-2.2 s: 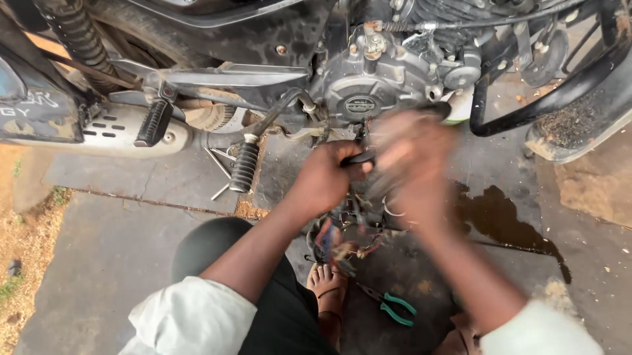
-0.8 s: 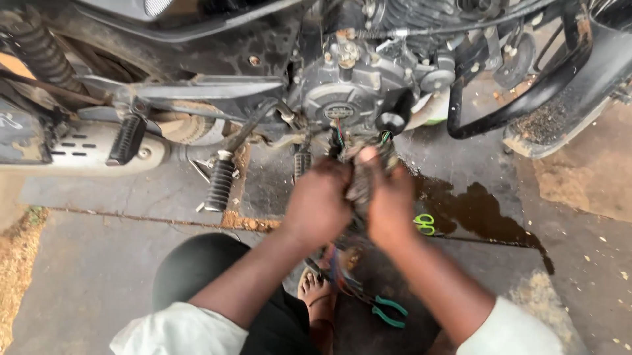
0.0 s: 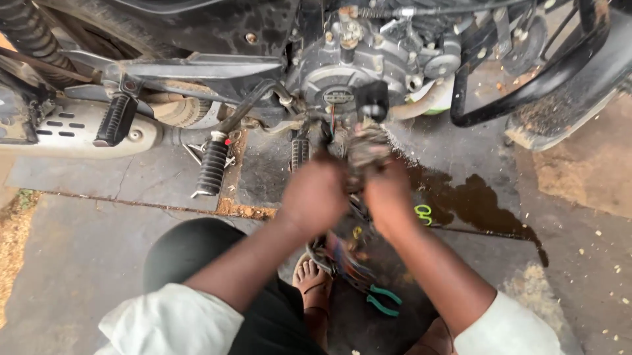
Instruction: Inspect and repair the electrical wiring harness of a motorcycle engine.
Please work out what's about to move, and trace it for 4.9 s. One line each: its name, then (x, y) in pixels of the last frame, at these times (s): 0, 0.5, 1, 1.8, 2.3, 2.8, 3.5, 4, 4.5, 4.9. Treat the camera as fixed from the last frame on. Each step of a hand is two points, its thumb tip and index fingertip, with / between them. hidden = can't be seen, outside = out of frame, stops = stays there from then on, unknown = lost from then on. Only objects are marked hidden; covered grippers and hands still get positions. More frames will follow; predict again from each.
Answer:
black wiring harness with rubber boot: (351, 197) (345, 199) (350, 193) (339, 192) (309, 254) (344, 224) (348, 229) (343, 230) (350, 213) (355, 220)
dirty grey rag: (367, 153) (356, 141) (403, 141) (346, 186) (346, 171) (428, 162) (477, 158) (390, 246) (431, 213) (466, 185)
left hand: (345, 191)/(350, 184) (348, 180)/(343, 177) (365, 176)/(362, 189) (342, 159)/(336, 136) (369, 207)/(364, 162) (380, 278)/(382, 216) (378, 279)/(386, 222) (362, 239)/(368, 212) (365, 232)/(368, 208) (376, 243)/(385, 212)
right hand: (370, 154)/(362, 153) (357, 142)/(351, 146) (399, 141)/(376, 129) (354, 195)/(352, 181) (394, 195)/(369, 178) (436, 208)/(423, 166) (475, 199)/(479, 159) (402, 262)/(396, 251) (461, 210)/(423, 212) (486, 193)/(474, 194)

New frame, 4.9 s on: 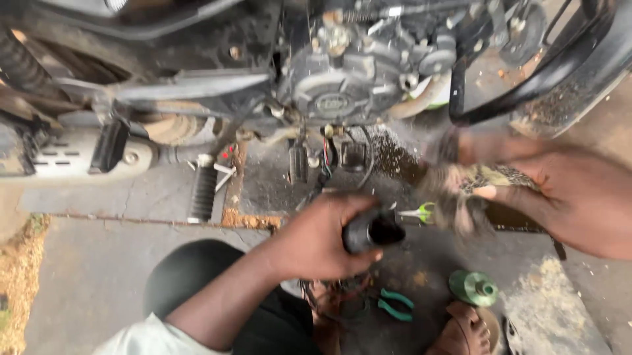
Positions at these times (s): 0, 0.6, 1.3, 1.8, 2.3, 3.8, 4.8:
black wiring harness with rubber boot: (351, 235) (355, 250) (345, 256) (351, 222) (351, 244) (355, 240) (339, 242)
dirty grey rag: (469, 189) (380, 271) (378, 279) (518, 180) (389, 221) (485, 195) (383, 237)
left hand: (374, 257)/(382, 225) (381, 287)/(391, 244) (381, 271)/(379, 240) (369, 236)/(369, 199) (376, 266)/(382, 233) (375, 255)/(384, 210) (372, 261)/(379, 218)
right hand: (491, 197)/(478, 198) (417, 290)/(406, 276) (403, 290)/(389, 277) (544, 133)/(533, 132) (434, 254)/(384, 221) (482, 214)/(456, 194) (435, 250)/(432, 244)

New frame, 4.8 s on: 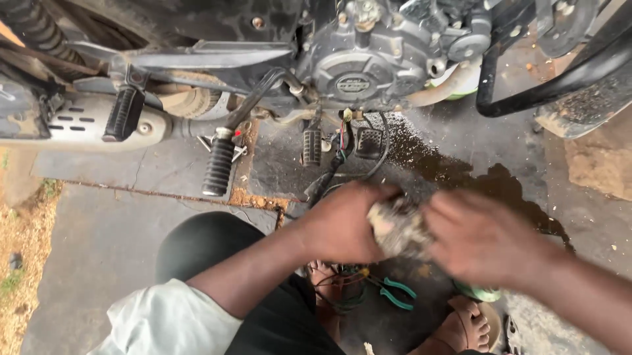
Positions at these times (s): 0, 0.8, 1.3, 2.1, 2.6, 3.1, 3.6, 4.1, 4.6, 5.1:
black wiring harness with rubber boot: (355, 227) (358, 215) (383, 217) (379, 210) (382, 212) (380, 236) (380, 215) (384, 216) (381, 212) (376, 213)
dirty grey rag: (400, 227) (432, 257) (515, 180) (468, 269) (442, 214) (437, 241) (464, 260) (445, 216) (478, 226) (406, 169)
left hand: (391, 249)/(402, 206) (388, 223)/(399, 183) (409, 240)/(421, 188) (399, 217)/(407, 176) (400, 235)/(409, 202) (393, 264)/(406, 230) (398, 226)/(408, 193) (399, 240)/(406, 205) (419, 244)/(410, 195) (407, 205)/(391, 213)
right hand: (454, 244)/(452, 238) (421, 248)/(420, 243) (528, 190)/(494, 167) (435, 279)/(437, 257) (469, 217)/(467, 221) (476, 237)/(475, 237) (431, 273)/(432, 241) (470, 227)/(473, 222) (452, 209)/(456, 199) (420, 190)/(414, 171)

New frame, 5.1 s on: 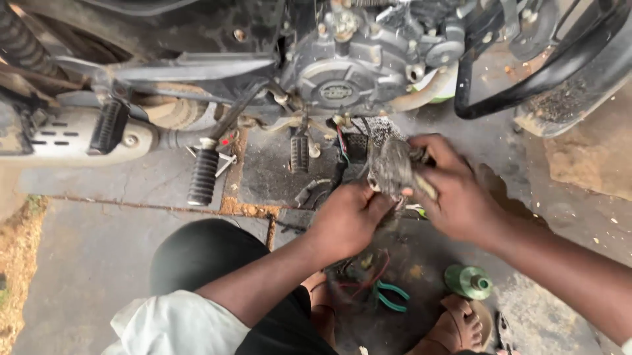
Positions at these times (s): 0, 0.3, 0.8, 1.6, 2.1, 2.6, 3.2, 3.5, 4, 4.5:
black wiring harness with rubber boot: (365, 212) (360, 205) (349, 197) (339, 189) (343, 182) (338, 195) (337, 194) (337, 206) (328, 193) (327, 195)
dirty grey rag: (393, 168) (430, 173) (434, 139) (354, 167) (363, 180) (336, 163) (316, 161) (314, 180) (366, 144) (338, 156)
left hand: (395, 203)/(380, 211) (392, 215)/(364, 219) (372, 178)/(367, 182) (340, 131)/(358, 138) (354, 142)/(368, 136) (356, 206)/(315, 146) (316, 202)/(310, 196) (320, 205)/(328, 179) (315, 200)/(323, 163) (309, 199)/(319, 167)
right hand: (407, 188)/(400, 169) (434, 133)/(419, 146) (442, 158)/(464, 157) (342, 206)/(342, 205) (349, 177)/(346, 170) (338, 182)/(335, 158) (350, 180)/(341, 162) (342, 185)/(341, 165) (339, 185)/(340, 173) (331, 178)/(334, 180)

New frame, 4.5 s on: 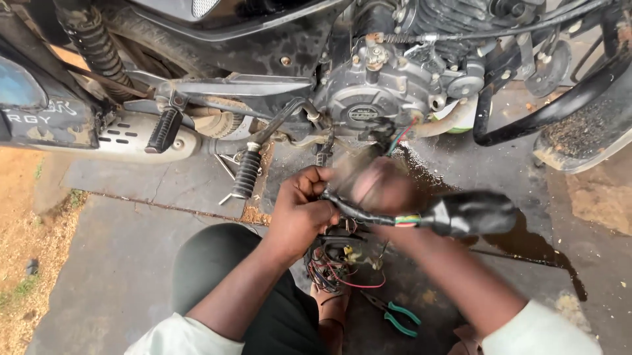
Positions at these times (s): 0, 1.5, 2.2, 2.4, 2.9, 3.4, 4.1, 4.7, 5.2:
black wiring harness with rubber boot: (346, 207) (354, 206) (358, 206) (354, 193) (361, 196) (368, 203) (373, 208) (347, 188) (335, 185)
dirty grey rag: (357, 173) (384, 189) (375, 186) (399, 151) (369, 186) (432, 155) (441, 144) (436, 157) (503, 121)
left hand: (330, 208)/(341, 180) (360, 175)/(348, 201) (353, 170)/(350, 195) (345, 159)/(343, 191) (363, 177)/(357, 205) (368, 185)/(367, 211) (367, 187)/(366, 222) (337, 167)/(340, 192) (325, 161)/(333, 182)
right hand: (350, 192)/(352, 195) (392, 189)/(393, 156) (388, 185)/(376, 156) (409, 168)/(406, 140) (401, 184)/(395, 162) (423, 183)/(414, 151) (425, 176)/(422, 162) (460, 149)/(457, 147) (551, 120)/(555, 95)

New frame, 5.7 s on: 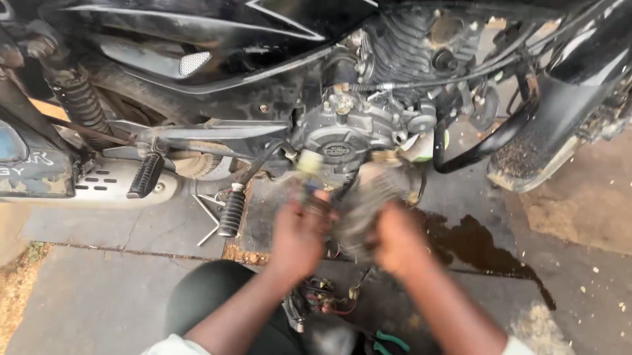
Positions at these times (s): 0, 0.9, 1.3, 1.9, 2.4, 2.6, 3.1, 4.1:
black wiring harness with rubber boot: (326, 217) (342, 232) (324, 234) (318, 241) (328, 238) (332, 240) stops
dirty grey rag: (370, 202) (362, 193) (383, 218) (379, 269) (357, 207) (358, 198) (422, 165) (356, 198)
left hand: (322, 195)/(328, 216) (344, 229)/(336, 208) (324, 183)/(336, 188) (324, 184)/(331, 189) (335, 187)/(336, 199) (338, 184)/(330, 205) (337, 188)/(338, 199) (331, 194)/(334, 202)
right hand: (392, 193)/(377, 196) (363, 208)/(355, 197) (380, 199)/(379, 197) (378, 254)/(369, 257) (359, 222)/(351, 185) (339, 203)/(347, 184) (420, 153)/(415, 143) (335, 211)/(345, 191)

